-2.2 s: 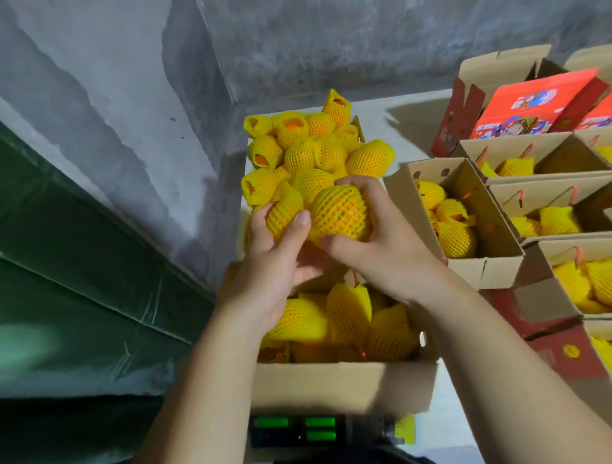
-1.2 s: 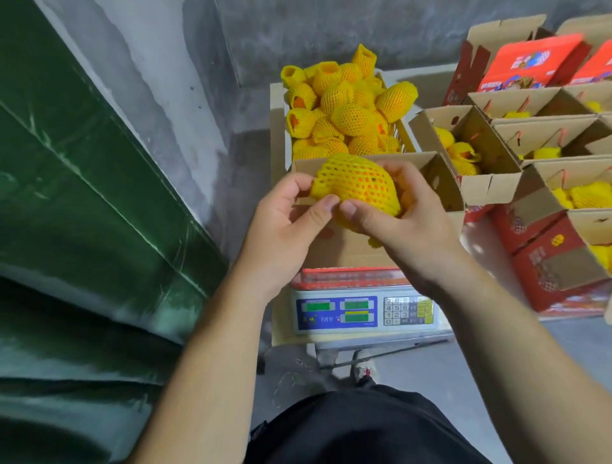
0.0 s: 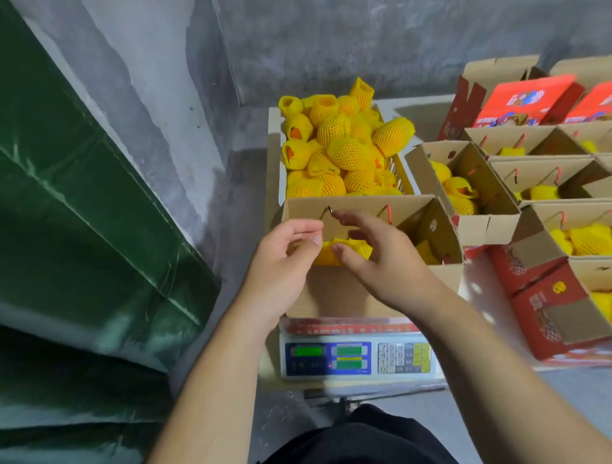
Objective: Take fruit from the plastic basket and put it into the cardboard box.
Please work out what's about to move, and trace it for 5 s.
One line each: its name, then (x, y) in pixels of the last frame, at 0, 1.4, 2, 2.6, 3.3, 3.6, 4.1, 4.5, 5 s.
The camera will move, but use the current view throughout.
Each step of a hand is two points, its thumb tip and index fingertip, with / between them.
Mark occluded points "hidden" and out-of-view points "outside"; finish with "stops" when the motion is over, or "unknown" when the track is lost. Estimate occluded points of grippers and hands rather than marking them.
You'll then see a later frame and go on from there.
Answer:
fruit in yellow foam net: (348, 153) (357, 150) (404, 254) stops
fruit in yellow foam net: (298, 153) (319, 139) (299, 248) (312, 248) (346, 181) (346, 234) stops
left hand: (316, 234)/(323, 220) (340, 137)/(310, 126) (316, 228)/(296, 214) (287, 223)/(279, 228) (281, 229)/(278, 222) (291, 247)/(293, 235) (301, 251)/(309, 241) (330, 207)/(338, 198) (357, 155)/(360, 148)
right hand: (336, 247)/(335, 212) (351, 163)/(359, 117) (417, 209)/(456, 159) (288, 267)/(297, 222) (314, 226)/(350, 166) (308, 252)/(313, 205) (312, 266)/(311, 228) (339, 221)/(334, 190) (394, 156)/(396, 119)

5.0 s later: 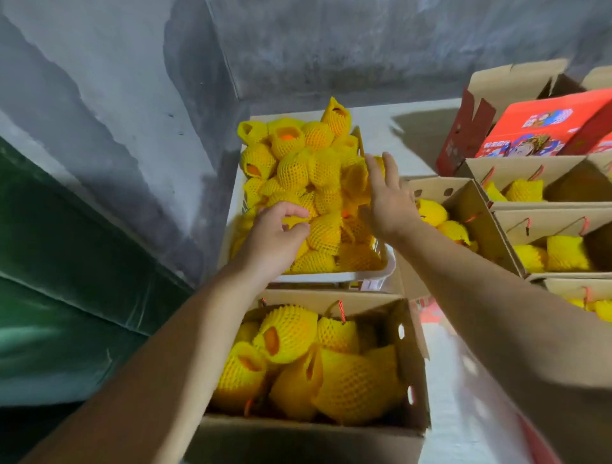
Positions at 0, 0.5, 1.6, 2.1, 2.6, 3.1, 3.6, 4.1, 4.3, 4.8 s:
fruit in yellow foam net: (361, 177) (361, 184) (420, 289) (362, 336) stops
fruit in yellow foam net: (285, 206) (286, 207) (219, 338) (203, 408) (288, 298) (233, 327) stops
left hand: (305, 223)/(309, 213) (305, 214)/(293, 198) (166, 337)/(209, 310) outside/(163, 416) outside outside outside outside outside (163, 258)/(180, 244)
right hand: (366, 208)/(369, 160) (352, 205)/(356, 172) (392, 360)/(444, 296) outside/(259, 463) outside/(235, 387) outside outside outside outside (292, 319)/(295, 277)

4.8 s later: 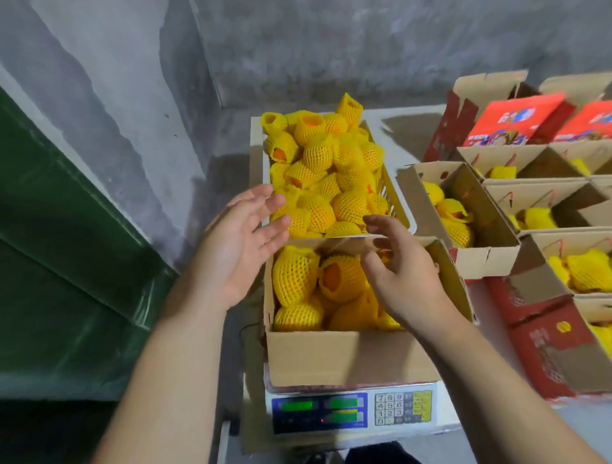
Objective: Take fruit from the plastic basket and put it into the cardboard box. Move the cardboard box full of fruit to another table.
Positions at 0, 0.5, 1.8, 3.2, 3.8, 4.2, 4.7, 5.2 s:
open cardboard fruit box: (359, 308) (359, 308) (359, 308) (359, 308) (359, 308) (359, 308) (355, 315) (427, 327)
fruit in yellow foam net: (292, 223) (295, 220) (330, 309) hidden (330, 311) stops
fruit in yellow foam net: (351, 206) (351, 204) (376, 203) (353, 361) (369, 253) (350, 203) stops
left hand: (260, 198)/(272, 187) (302, 232)/(304, 212) (337, 260)/(302, 206) outside (336, 418)/(344, 383) (256, 290)/(235, 249) (278, 303)/(301, 291) (324, 309)/(341, 278)
right hand: (364, 247)/(363, 215) (336, 229)/(336, 205) (362, 190)/(381, 170) outside/(372, 429) (383, 273)/(379, 253) (417, 234)/(432, 220) (445, 294)/(439, 302) (554, 310)/(550, 328)

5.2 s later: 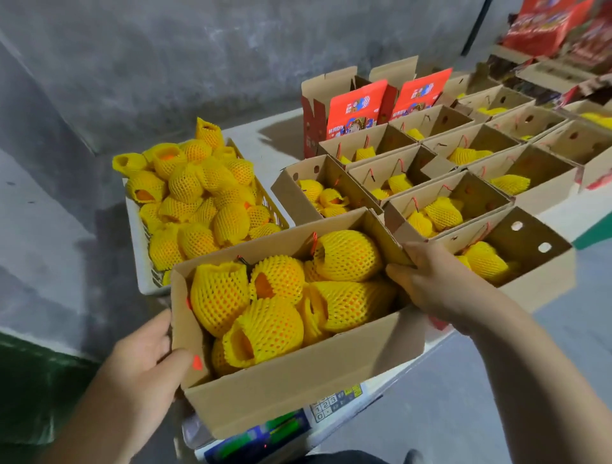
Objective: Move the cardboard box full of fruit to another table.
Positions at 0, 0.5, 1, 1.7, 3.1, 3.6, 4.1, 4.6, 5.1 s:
open cardboard fruit box: (298, 320) (578, 259) outside outside (600, 86) (604, 80) (601, 75) (573, 71) (577, 68)
left hand: (194, 346)/(208, 308) (432, 272)/(470, 225) outside outside (570, 75)/(563, 70) (605, 96)/(580, 93) (599, 78)/(595, 64) (546, 81)/(527, 83) (559, 91)/(545, 98)
right hand: (389, 265)/(390, 280) outside outside outside (604, 110)/(596, 111) (597, 106)/(593, 94) (596, 103)/(586, 95) (564, 99)/(561, 105) (578, 90)/(600, 81)

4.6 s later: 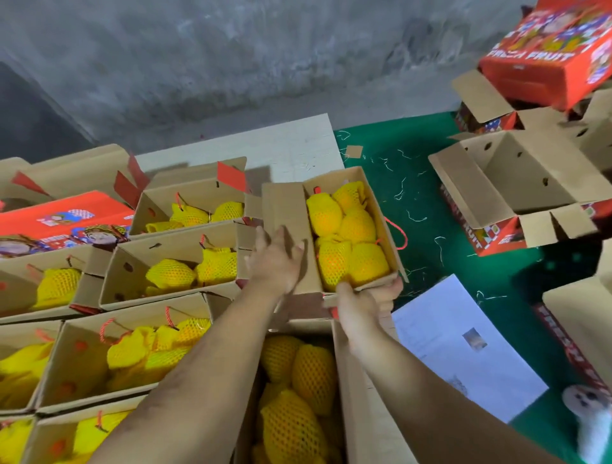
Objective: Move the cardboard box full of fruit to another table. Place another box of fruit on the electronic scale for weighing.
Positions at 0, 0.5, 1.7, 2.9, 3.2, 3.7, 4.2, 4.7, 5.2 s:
open cardboard fruit box: (342, 239) (348, 238) (243, 299) hidden hidden hidden hidden hidden hidden
left hand: (295, 241)/(279, 228) (331, 266)/(324, 262) outside outside outside outside outside outside outside
right hand: (345, 282)/(375, 280) (370, 277)/(448, 267) outside/(153, 461) outside outside outside outside outside outside

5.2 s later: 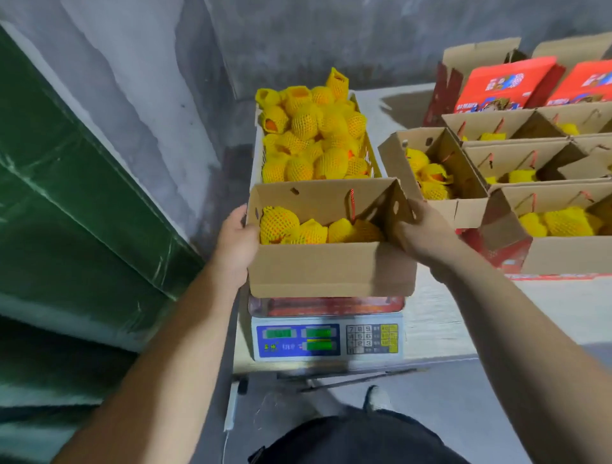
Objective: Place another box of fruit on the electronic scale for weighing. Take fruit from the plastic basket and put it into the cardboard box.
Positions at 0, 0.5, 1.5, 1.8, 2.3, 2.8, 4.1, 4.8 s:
fruit in yellow foam net: (332, 164) (332, 164) (332, 164) (332, 164) (332, 164) (333, 169) (308, 197) (335, 197)
fruit in yellow foam net: (299, 169) (299, 169) (299, 169) (299, 169) (299, 169) (302, 171) (277, 161) (246, 230)
left hand: (260, 221)/(264, 208) (238, 289)/(244, 277) (250, 278)/(256, 268) (269, 236)/(277, 224) (312, 162)/(321, 154) (316, 173)/(307, 150) (283, 147)/(275, 160) (245, 213)/(218, 220)
right hand: (397, 225)/(390, 211) (305, 300)/(290, 276) (327, 280)/(309, 268) (354, 235)/(341, 217) (345, 164)/(338, 149) (342, 183)/(324, 149) (302, 170)/(291, 166) (313, 213)/(355, 169)

